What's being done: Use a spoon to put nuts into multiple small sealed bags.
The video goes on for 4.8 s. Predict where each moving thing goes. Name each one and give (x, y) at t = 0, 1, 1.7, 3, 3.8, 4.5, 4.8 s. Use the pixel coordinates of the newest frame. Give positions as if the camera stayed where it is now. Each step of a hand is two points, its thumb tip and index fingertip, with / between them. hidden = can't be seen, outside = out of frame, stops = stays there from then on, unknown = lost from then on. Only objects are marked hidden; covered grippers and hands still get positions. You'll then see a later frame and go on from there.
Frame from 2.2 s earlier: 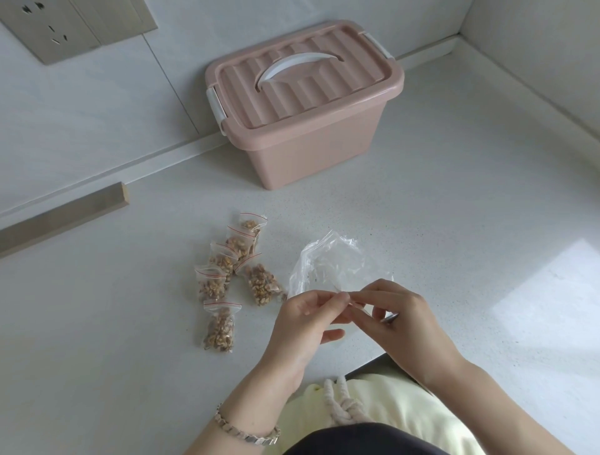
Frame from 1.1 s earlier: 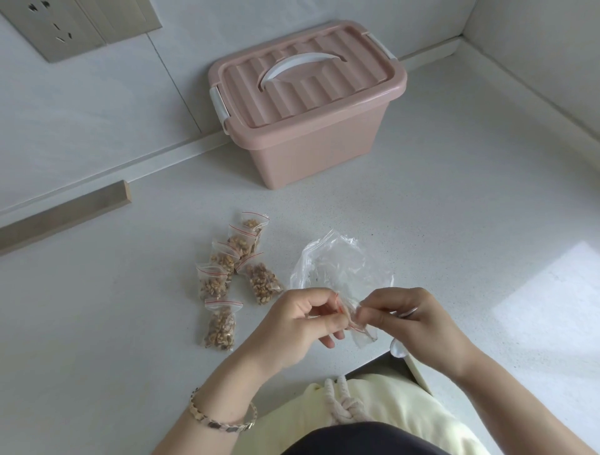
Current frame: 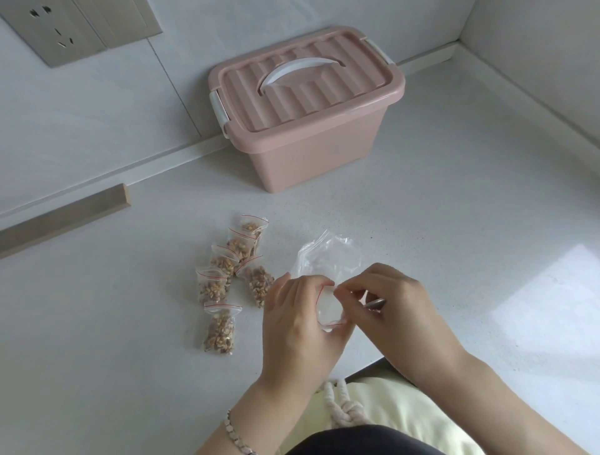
metal spoon: (374, 304) (357, 309) (359, 317) (366, 295) (358, 301) (366, 301) (364, 304)
large clear plastic bag: (329, 266) (329, 266) (329, 266) (329, 266) (329, 266) (346, 317) (349, 319)
small zip bag with red stripe: (329, 308) (298, 334) (302, 326) (300, 337) (269, 317) (249, 332) (249, 332)
left hand: (350, 299)/(327, 283) (316, 333)/(306, 328) (322, 327)/(313, 322) (317, 339)/(309, 331) (288, 312)/(261, 282) (310, 313)/(301, 279) (309, 311)/(302, 286)
right hand: (335, 290)/(335, 300) (377, 306)/(369, 312) (390, 306)/(374, 316) (391, 289)/(380, 301) (377, 299)/(367, 303) (386, 300)/(377, 305) (386, 304)/(375, 310)

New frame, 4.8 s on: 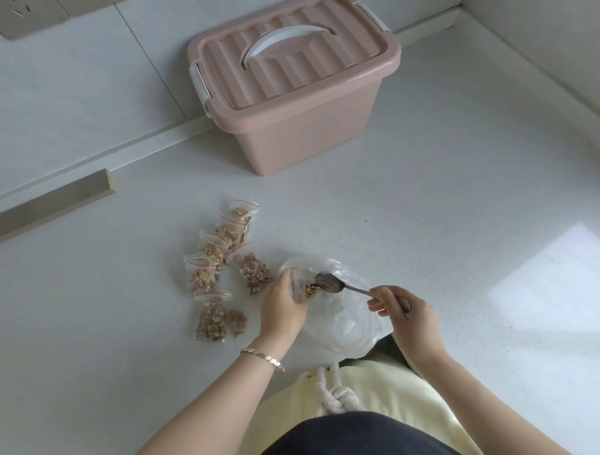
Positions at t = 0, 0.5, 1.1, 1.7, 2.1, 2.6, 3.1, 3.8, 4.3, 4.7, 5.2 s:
metal spoon: (356, 290) (363, 294) (376, 292) (360, 299) (377, 293) (375, 289) (365, 287) (359, 288) (336, 301) (346, 296) (379, 283)
large clear plastic bag: (337, 308) (335, 305) (333, 301) (334, 301) (286, 293) stops
small zip bag with red stripe: (239, 321) (239, 321) (239, 321) (239, 321) (239, 321) (232, 318) (225, 316) (287, 300) (296, 302) (266, 298) (246, 312)
left hand: (302, 297)/(294, 272) (303, 289)/(294, 264) (307, 298)/(298, 272) (311, 296)/(301, 268) (275, 292)/(280, 276) (281, 327)/(267, 280) (241, 311)/(212, 286) (303, 302)/(294, 288) (312, 304)/(302, 287) (283, 293)/(271, 281) (301, 276)/(276, 246)
right hand: (378, 289)/(367, 295) (396, 289)/(378, 298) (409, 277)/(392, 291) (387, 288)/(371, 298) (418, 282)/(398, 294) (420, 272)/(397, 287) (408, 270)/(387, 286) (402, 264)/(379, 284) (354, 298)/(344, 306) (362, 289)/(353, 301) (395, 274)/(387, 286)

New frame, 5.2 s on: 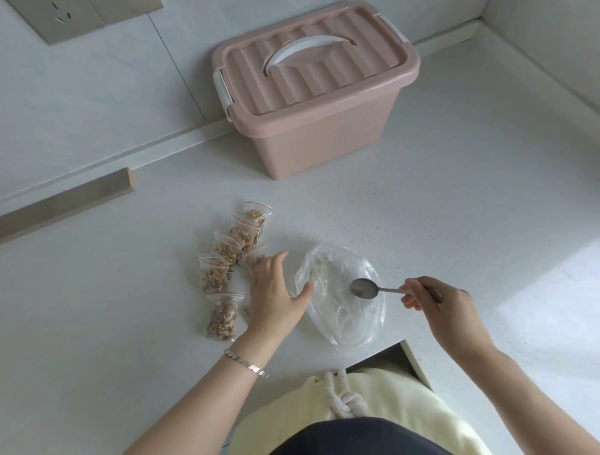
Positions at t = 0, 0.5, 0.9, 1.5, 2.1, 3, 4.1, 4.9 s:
metal spoon: (391, 290) (405, 285) (372, 281) (370, 291) (377, 292) (370, 293) (391, 276) (398, 275)
large clear plastic bag: (341, 296) (351, 292) (354, 303) (351, 307) (340, 298) (339, 304) (354, 274) (354, 274)
small zip bag with red stripe: (247, 312) (247, 312) (247, 312) (247, 312) (247, 312) (247, 312) (284, 300) (276, 302)
left hand: (313, 280)/(289, 249) (315, 267)/(313, 258) (318, 283)/(325, 274) (312, 287)/(322, 263) (314, 280)/(314, 259) (314, 281)/(311, 262) (286, 322)/(271, 286) (296, 306)/(286, 281)
right hand: (407, 282)/(398, 293) (423, 277)/(412, 290) (395, 273)/(379, 285) (393, 286)/(377, 295) (408, 286)/(390, 296) (398, 283)/(380, 295) (434, 264)/(411, 279) (445, 265)/(419, 279)

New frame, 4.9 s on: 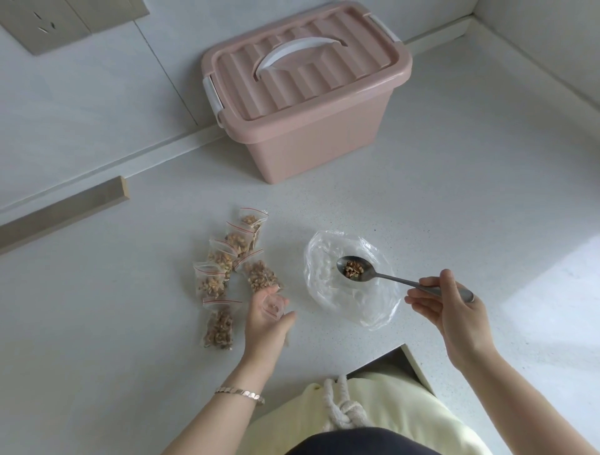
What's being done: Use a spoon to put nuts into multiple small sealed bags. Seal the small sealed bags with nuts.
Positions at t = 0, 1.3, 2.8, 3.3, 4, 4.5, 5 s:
metal spoon: (397, 280) (393, 286) (381, 257) stops
small zip bag with red stripe: (274, 309) (287, 298) (290, 308) (321, 301) (341, 305) (335, 306) (335, 313)
left hand: (293, 313)/(283, 288) (314, 292)/(294, 284) (319, 304)/(297, 292) (363, 320)/(329, 277) (349, 296)/(339, 290) (329, 285)/(330, 286) (337, 297)/(342, 296)
right hand: (443, 268)/(418, 283) (426, 280)/(409, 296) (383, 285)/(372, 275) (326, 307)/(323, 309) (371, 266)/(364, 268) (362, 290)/(352, 295) (365, 298)/(360, 299)

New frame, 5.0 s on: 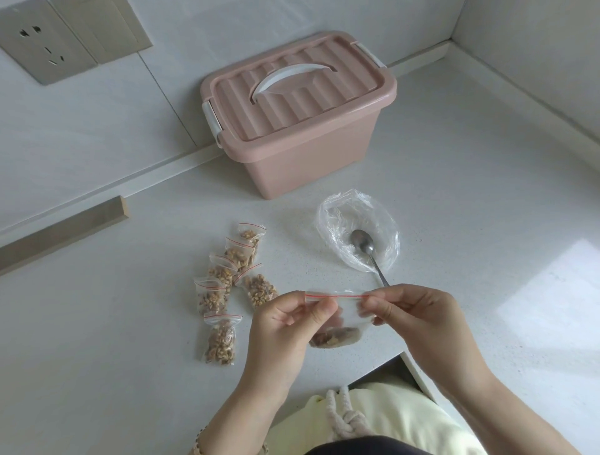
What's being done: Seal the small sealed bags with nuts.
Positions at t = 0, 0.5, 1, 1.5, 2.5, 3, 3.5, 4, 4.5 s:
small zip bag with red stripe: (336, 320) (328, 325) (336, 323) (327, 323) (278, 315) (303, 300) (316, 284) stops
small zip bag full of nuts: (259, 287) (259, 287) (259, 287) (259, 287) (259, 287) (256, 287) (262, 284) (297, 289) (318, 293)
left hand: (337, 304)/(342, 303) (337, 297)/(341, 299) (355, 308)/(348, 308) (339, 308)/(339, 302) (310, 311)/(312, 315) (277, 291)/(251, 293) (278, 296)/(262, 295) (307, 301)/(291, 290) (301, 287)/(313, 270)
right hand: (363, 304)/(358, 306) (355, 297)/(352, 305) (353, 297)/(346, 304) (355, 302)/(348, 309) (332, 302)/(347, 311) (322, 293)/(318, 297) (358, 314)/(344, 310) (310, 293)/(305, 278) (332, 290)/(329, 276)

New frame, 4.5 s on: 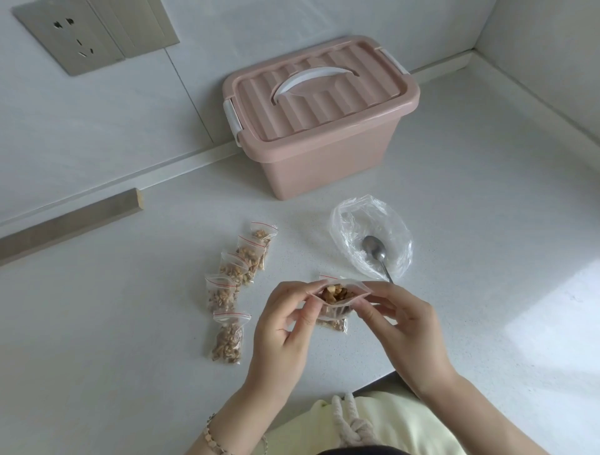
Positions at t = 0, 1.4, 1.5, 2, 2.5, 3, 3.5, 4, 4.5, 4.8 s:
small zip bag full of nuts: (337, 299) (334, 337) (332, 336) (333, 338) (346, 331) (351, 328) (350, 326) (350, 336) (342, 339) (342, 339)
left hand: (318, 292)/(330, 275) (350, 308)/(351, 296) (340, 306)/(346, 294) (333, 308)/(342, 300) (336, 310)/(342, 298) (337, 318)/(342, 311) (339, 313)/(343, 317) (336, 313)/(336, 317) (339, 315)/(341, 323) (335, 317)/(337, 325)
right hand: (348, 297)/(347, 282) (346, 305)/(334, 307) (345, 304)/(340, 308) (349, 296)/(346, 309) (364, 296)/(361, 309) (365, 295)/(364, 310) (358, 299)/(361, 312) (361, 313)/(350, 313) (345, 329)/(342, 332) (358, 331)/(352, 336)

